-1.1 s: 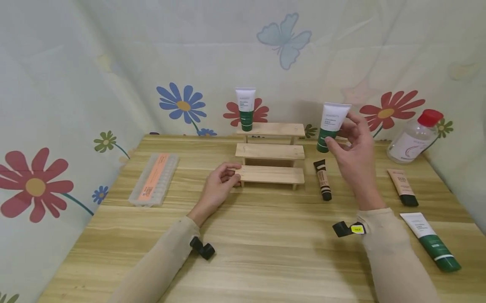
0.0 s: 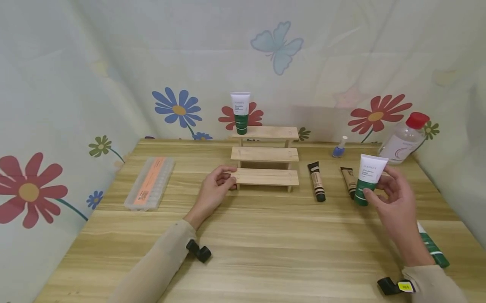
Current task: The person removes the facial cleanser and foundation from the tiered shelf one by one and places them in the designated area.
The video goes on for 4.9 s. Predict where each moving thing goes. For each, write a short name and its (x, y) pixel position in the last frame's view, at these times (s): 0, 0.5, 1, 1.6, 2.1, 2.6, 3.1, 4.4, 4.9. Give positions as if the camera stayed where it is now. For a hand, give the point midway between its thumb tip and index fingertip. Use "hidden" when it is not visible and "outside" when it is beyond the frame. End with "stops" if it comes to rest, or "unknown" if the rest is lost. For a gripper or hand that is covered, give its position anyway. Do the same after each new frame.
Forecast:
white and green facial cleanser tube: (369, 178) (375, 210) (373, 226) (367, 227) stops
right hand: (364, 175) (372, 202) (369, 216) (361, 219) (369, 218) (380, 212) (360, 173) (263, 112) (246, 111)

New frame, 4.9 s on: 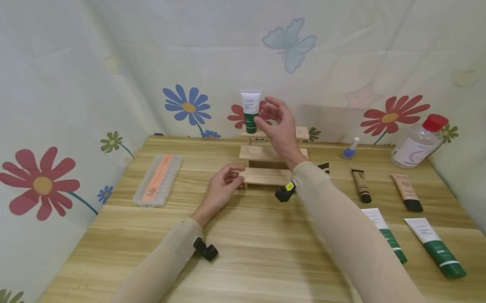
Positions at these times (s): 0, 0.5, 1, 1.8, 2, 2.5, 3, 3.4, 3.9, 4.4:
white and green facial cleanser tube: (251, 111) (251, 112) (256, 114) (299, 121) (311, 124) (335, 122) (373, 121) (379, 130) (370, 153) (352, 196)
right hand: (256, 110) (247, 111) (252, 114) (293, 121) (304, 124) (328, 123) (365, 122) (371, 128) (364, 152) (346, 193)

